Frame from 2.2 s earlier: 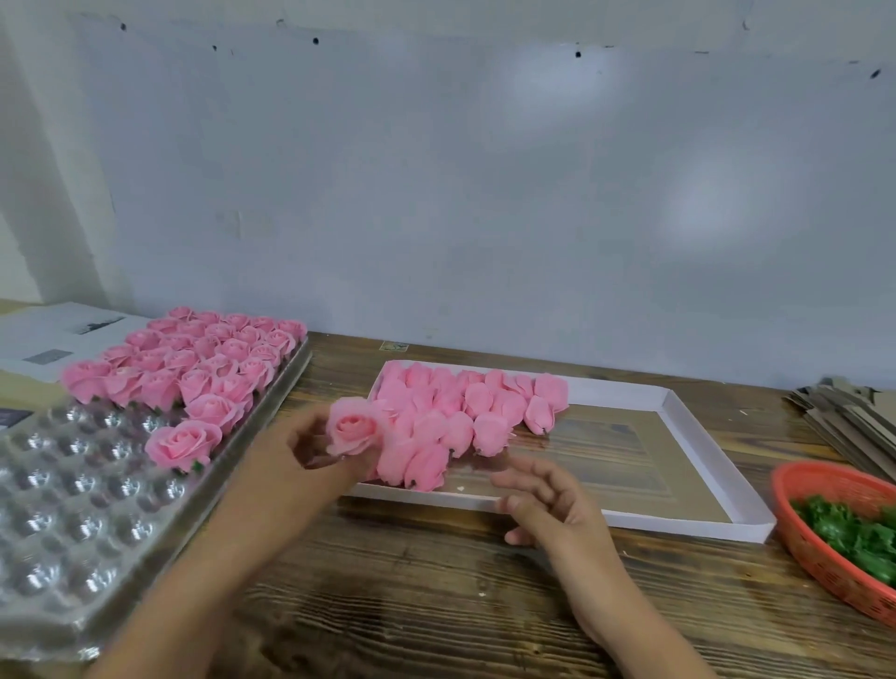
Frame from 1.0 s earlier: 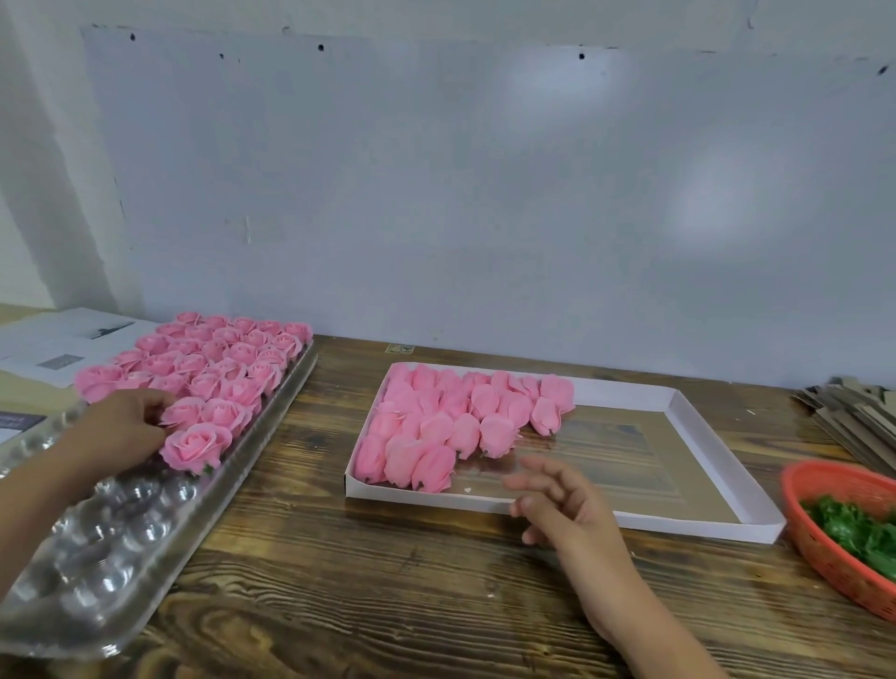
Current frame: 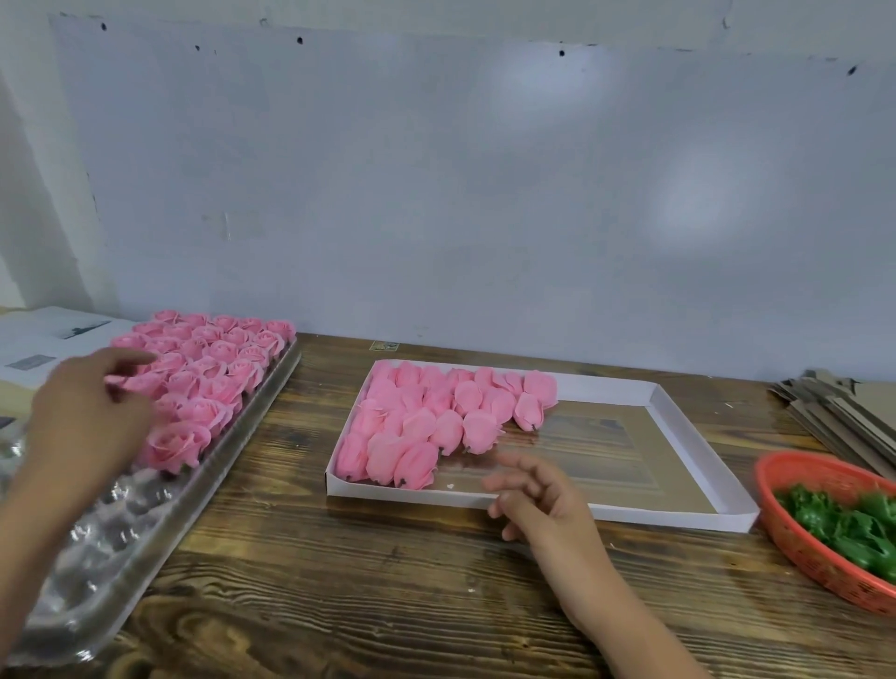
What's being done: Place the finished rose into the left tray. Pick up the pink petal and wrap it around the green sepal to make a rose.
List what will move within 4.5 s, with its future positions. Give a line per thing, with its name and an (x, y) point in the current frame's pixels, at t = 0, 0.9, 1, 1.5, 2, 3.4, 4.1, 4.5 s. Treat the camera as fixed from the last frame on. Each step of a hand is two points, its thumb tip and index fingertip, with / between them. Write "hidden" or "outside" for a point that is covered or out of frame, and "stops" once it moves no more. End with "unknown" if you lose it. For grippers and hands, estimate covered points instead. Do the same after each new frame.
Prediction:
pink rose head: (528, 412) (528, 412) (528, 412) (521, 410) (529, 409) (454, 468) (452, 463) (466, 479)
left hand: (131, 403)/(155, 356) (491, 513)/(502, 512) (494, 511)/(506, 509) (488, 535)/(497, 532) (501, 475)/(509, 462) (502, 444)/(513, 470) (490, 436)/(509, 458) (486, 442)/(509, 458)
right hand: (500, 500)/(491, 460) (587, 454)/(586, 450) (561, 441)/(568, 448) (523, 419)/(536, 414) (531, 423)/(546, 425) (463, 487)/(442, 491) (461, 485)/(450, 493) (474, 467)/(437, 492)

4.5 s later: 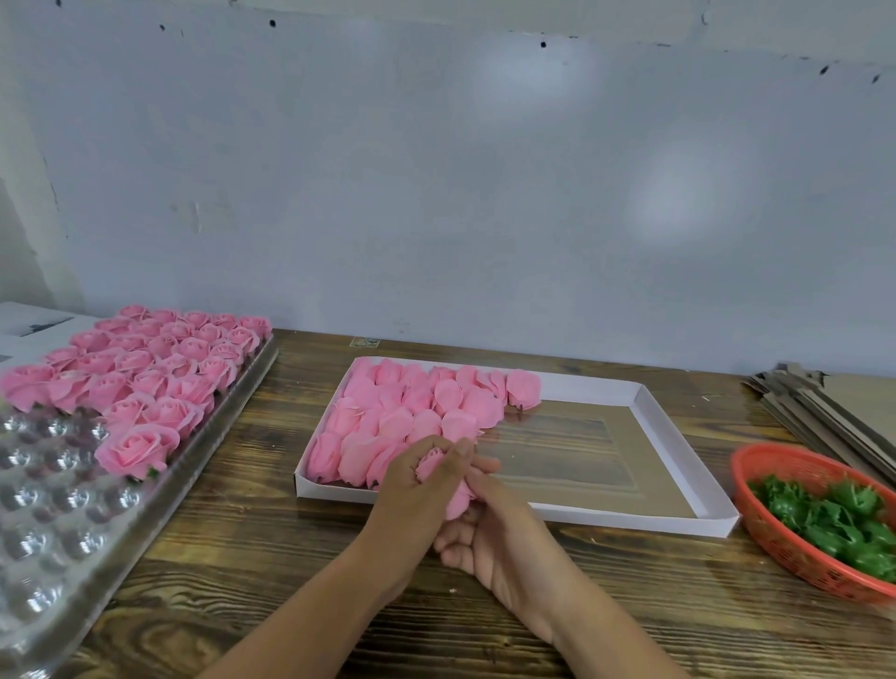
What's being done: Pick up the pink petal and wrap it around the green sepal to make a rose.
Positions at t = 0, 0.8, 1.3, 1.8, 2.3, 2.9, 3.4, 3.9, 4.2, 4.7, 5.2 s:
pink rose head: (445, 480) (447, 489) (450, 496) stops
left hand: (466, 441)/(490, 456) (446, 442)/(452, 467) (446, 446)/(446, 474) (442, 448)/(440, 478) (433, 447)/(431, 480) (436, 449)/(434, 477) (437, 450)/(436, 479) (439, 448)/(436, 477) (437, 449)/(437, 479) (436, 449)/(435, 477) (432, 446)/(429, 479)
right hand: (455, 466)/(418, 491) (457, 469)/(438, 481) (457, 466)/(434, 497) (465, 464)/(437, 493) (645, 408)/(628, 394) (772, 503)/(767, 497) (783, 456)/(796, 477) (813, 480)/(802, 476) (813, 493)/(806, 490) (809, 442)/(803, 460) (570, 473)/(541, 436)

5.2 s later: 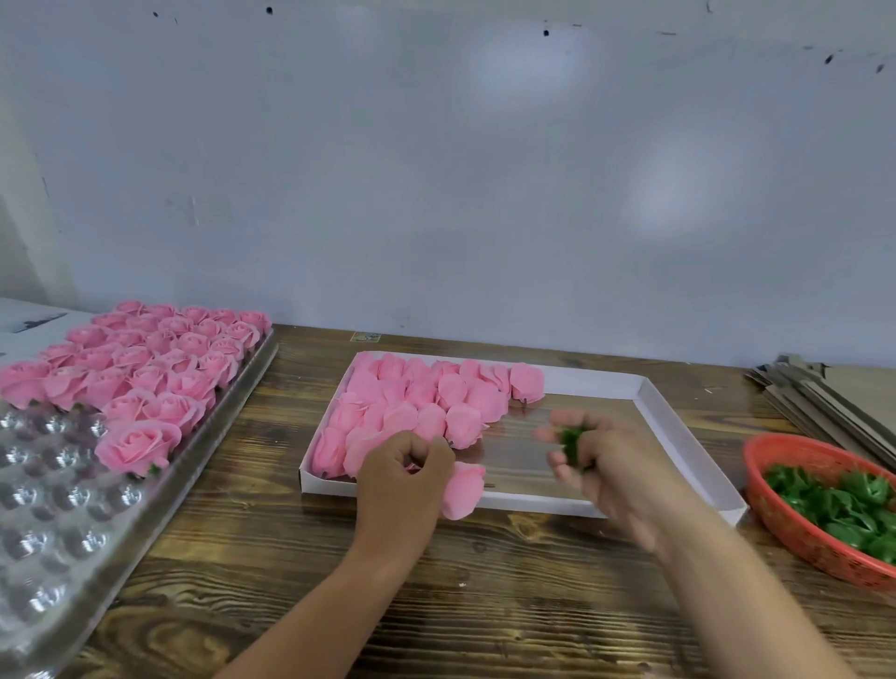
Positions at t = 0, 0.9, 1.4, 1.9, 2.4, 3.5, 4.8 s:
pink rose head: (461, 490) (452, 486) (452, 486) (453, 488) (460, 492) (443, 481) (436, 484)
green sepal: (573, 445) (494, 482) (505, 479) (498, 482) (495, 477) (468, 471) (463, 481)
right hand: (579, 466)/(549, 429) (459, 503)/(452, 469) (498, 476)/(478, 459) (477, 487)/(461, 454) (498, 477)/(465, 482) (467, 493)/(460, 452) (462, 506)/(456, 458)

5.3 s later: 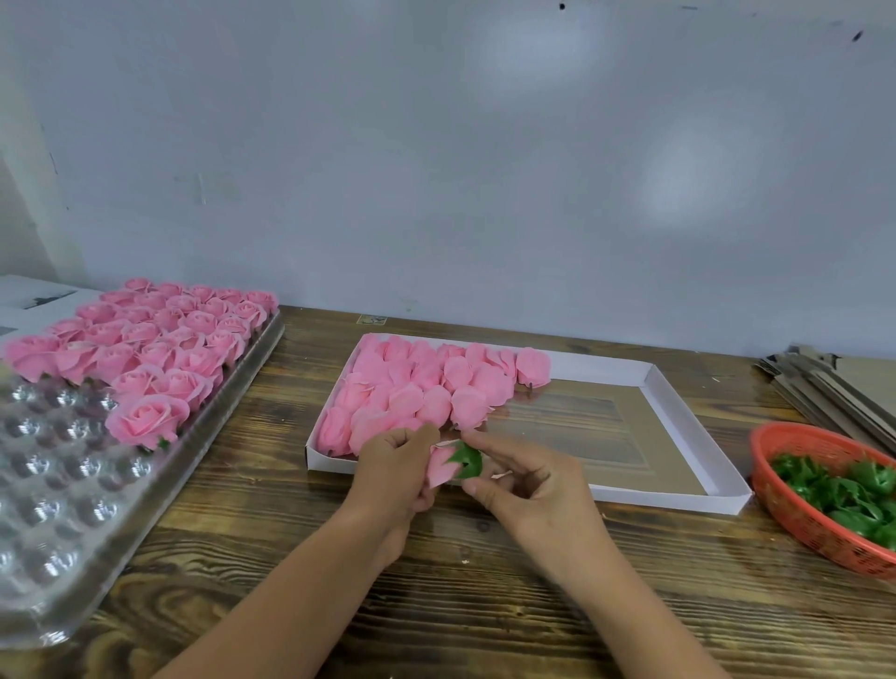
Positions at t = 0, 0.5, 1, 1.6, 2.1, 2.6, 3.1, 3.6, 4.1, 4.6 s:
pink rose head: (441, 465) (446, 463) (459, 458) (468, 433) (467, 435) (463, 437) (466, 441) (472, 440) (476, 449) (457, 445)
green sepal: (466, 459) (471, 453) (487, 446) (504, 438) (501, 440) (494, 440) (495, 443) (496, 438) (497, 456) hidden
left hand: (432, 430)/(444, 454) (433, 429)/(439, 453) (448, 406)/(451, 443) (477, 432)/(473, 410) (482, 434)/(472, 409) (479, 437)/(473, 414) (479, 429)/(480, 406) (469, 433)/(462, 405) (477, 449)/(474, 410) (494, 437)/(484, 399)
right hand: (458, 482)/(459, 430) (469, 475)/(466, 434) (475, 457)/(476, 430) (509, 437)/(501, 415) (511, 437)/(489, 426) (503, 445)/(489, 427) (506, 445)/(497, 433) (512, 441)/(500, 428) (496, 466)/(492, 441) (458, 498)/(451, 464)

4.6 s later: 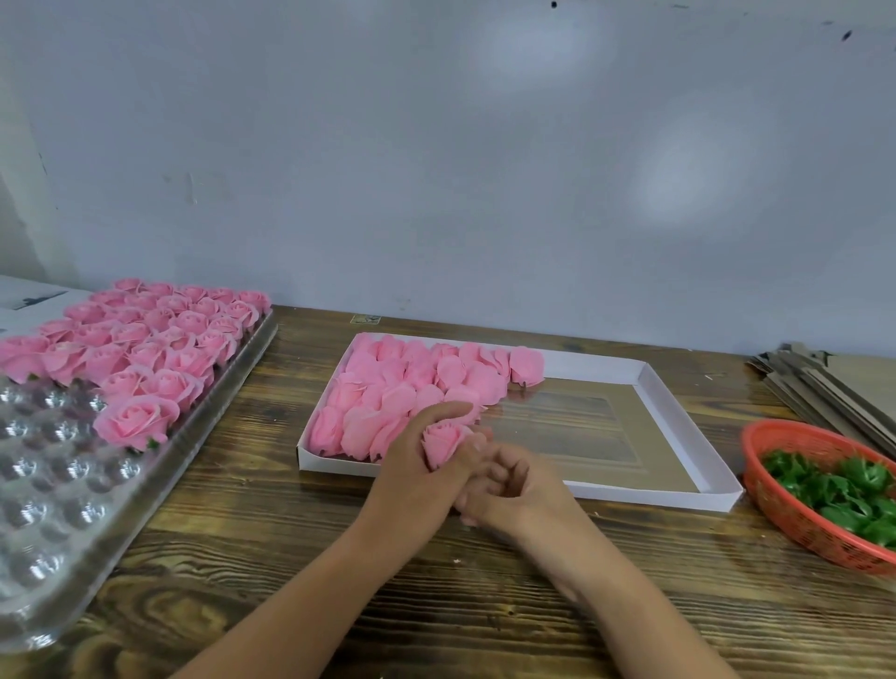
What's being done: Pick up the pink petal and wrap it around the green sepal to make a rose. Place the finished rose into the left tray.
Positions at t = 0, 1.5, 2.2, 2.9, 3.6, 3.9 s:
pink rose head: (448, 444) (464, 454) (477, 451) (479, 442) (141, 422) (5, 414)
left hand: (485, 436)/(476, 398) (507, 466)/(500, 411) (519, 486)/(513, 432) (504, 469)/(497, 415) unknown
right hand: (449, 497)/(443, 463) (453, 492)/(441, 460) (460, 488)/(447, 470) (460, 469)/(464, 433) (471, 472)/(475, 425) (473, 473)/(473, 426)

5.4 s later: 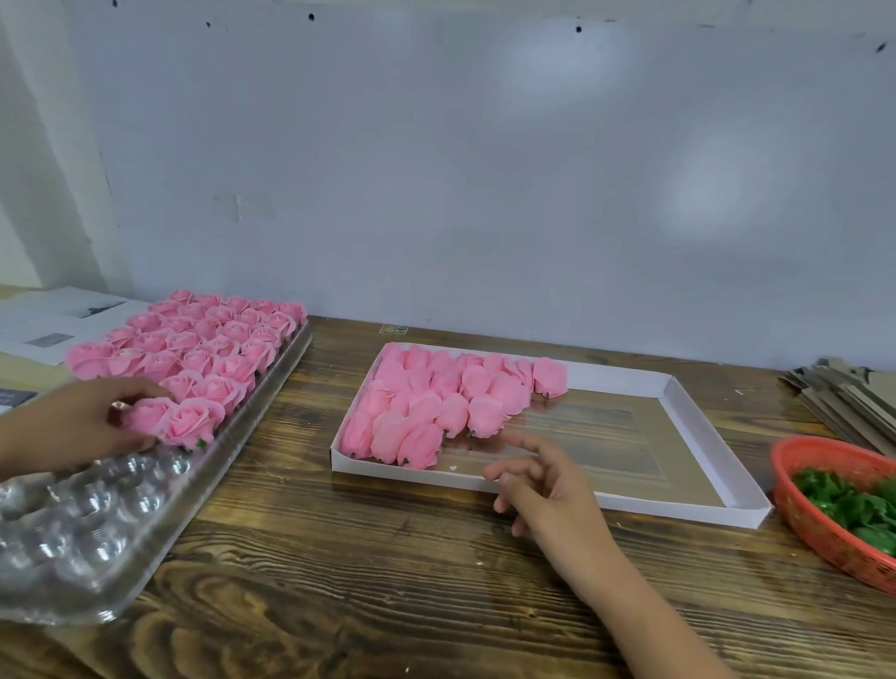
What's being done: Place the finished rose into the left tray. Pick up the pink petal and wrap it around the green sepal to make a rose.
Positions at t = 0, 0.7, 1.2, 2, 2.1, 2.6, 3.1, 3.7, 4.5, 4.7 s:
pink rose head: (486, 416) (486, 416) (486, 416) (486, 416) (486, 416) (486, 416) (479, 420) (511, 413) (442, 440) (429, 436)
left hand: (137, 454)/(150, 403) (142, 446)/(158, 406) (145, 413)/(153, 382) (468, 488)/(468, 494) (462, 490)/(463, 498) (465, 490)/(468, 493) (465, 493)/(475, 485) (476, 461)/(478, 443) (489, 458)/(496, 445) (471, 425)/(484, 434)
right hand: (503, 479)/(497, 434) (506, 475)/(501, 433) (502, 476)/(496, 435) (515, 467)/(513, 452) (524, 458)/(522, 449) (635, 448)/(638, 464) (471, 412)/(487, 422) (511, 418)/(525, 418) (448, 462)/(467, 398) (436, 467)/(477, 384)

